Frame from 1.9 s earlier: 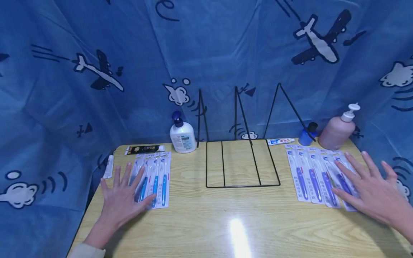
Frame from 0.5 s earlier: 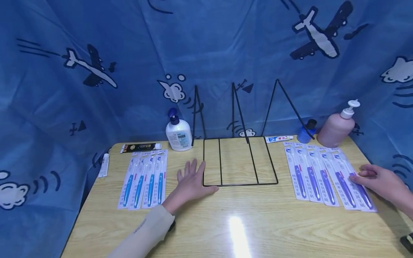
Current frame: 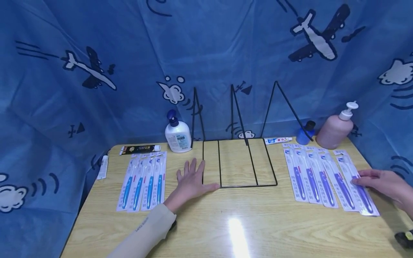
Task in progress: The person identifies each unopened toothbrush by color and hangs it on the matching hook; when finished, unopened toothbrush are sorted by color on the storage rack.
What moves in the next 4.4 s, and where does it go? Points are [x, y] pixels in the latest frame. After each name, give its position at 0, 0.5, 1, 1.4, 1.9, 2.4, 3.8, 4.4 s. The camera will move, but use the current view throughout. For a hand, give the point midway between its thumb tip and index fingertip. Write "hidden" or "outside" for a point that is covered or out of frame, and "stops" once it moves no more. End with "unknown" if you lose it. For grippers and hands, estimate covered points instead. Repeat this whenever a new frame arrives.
packaged purple toothbrush: [358, 182] [361, 183] [346, 170] [330, 163] [311, 167] [293, 143] [272, 109] [272, 109]

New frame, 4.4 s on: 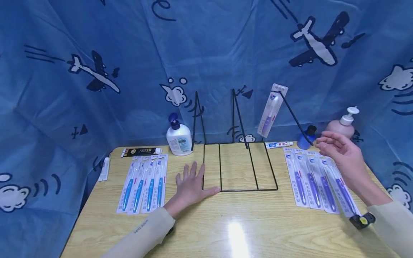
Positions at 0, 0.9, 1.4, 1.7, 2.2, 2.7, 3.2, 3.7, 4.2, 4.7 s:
packaged purple toothbrush: [341, 186] hidden hidden hidden [351, 199] [332, 178] [312, 173] [293, 149] [280, 121] [277, 119]

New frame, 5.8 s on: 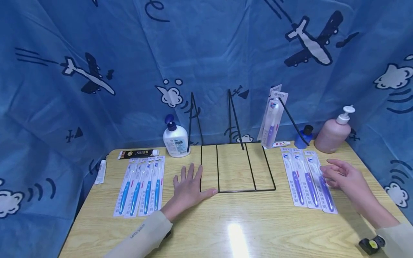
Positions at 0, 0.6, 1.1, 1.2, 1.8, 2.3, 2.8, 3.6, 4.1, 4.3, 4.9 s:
packaged purple toothbrush: [321, 182] [322, 182] [331, 187] [335, 189] [338, 198] [328, 182] [314, 179] [288, 144] [279, 126] [279, 124] [277, 127]
right hand: [319, 162] [320, 180] [331, 188] [332, 188] [332, 188] [323, 181] [311, 182] [281, 153] [272, 135] [273, 133] [282, 131]

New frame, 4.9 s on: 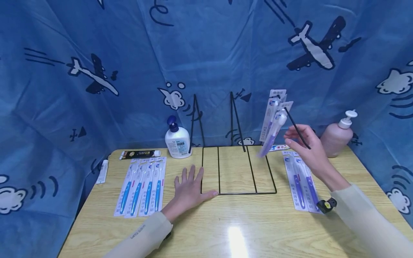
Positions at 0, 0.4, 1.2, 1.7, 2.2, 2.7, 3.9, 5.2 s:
packaged purple toothbrush: [310, 182] [310, 182] [310, 183] [320, 185] [332, 193] [318, 188] [303, 173] [282, 138]
right hand: [284, 134] [299, 146] [308, 178] [317, 182] [325, 184] [314, 180] [301, 174] [286, 142]

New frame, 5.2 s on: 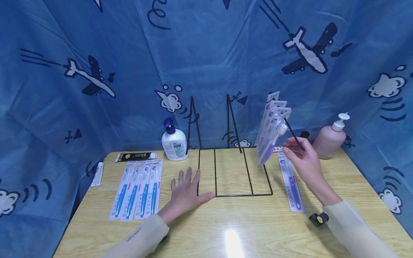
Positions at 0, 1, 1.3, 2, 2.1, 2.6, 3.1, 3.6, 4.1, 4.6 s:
packaged purple toothbrush: [291, 182] [292, 182] [295, 184] [313, 198] [313, 202] [305, 200] [316, 181] [305, 180] [294, 166] [283, 146]
right hand: [282, 144] [290, 179] [292, 184] [307, 191] [307, 192] [302, 194] [312, 186] [304, 186] [292, 174] [277, 156]

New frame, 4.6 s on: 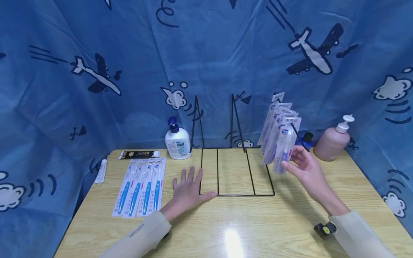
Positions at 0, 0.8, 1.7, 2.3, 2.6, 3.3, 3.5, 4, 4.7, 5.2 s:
packaged blue toothbrush: [125, 188] [125, 188] [125, 188] [125, 188] [125, 188] [126, 187] [125, 186] [121, 198] [117, 188] [145, 177]
right hand: [281, 156] [274, 178] [245, 178] stops

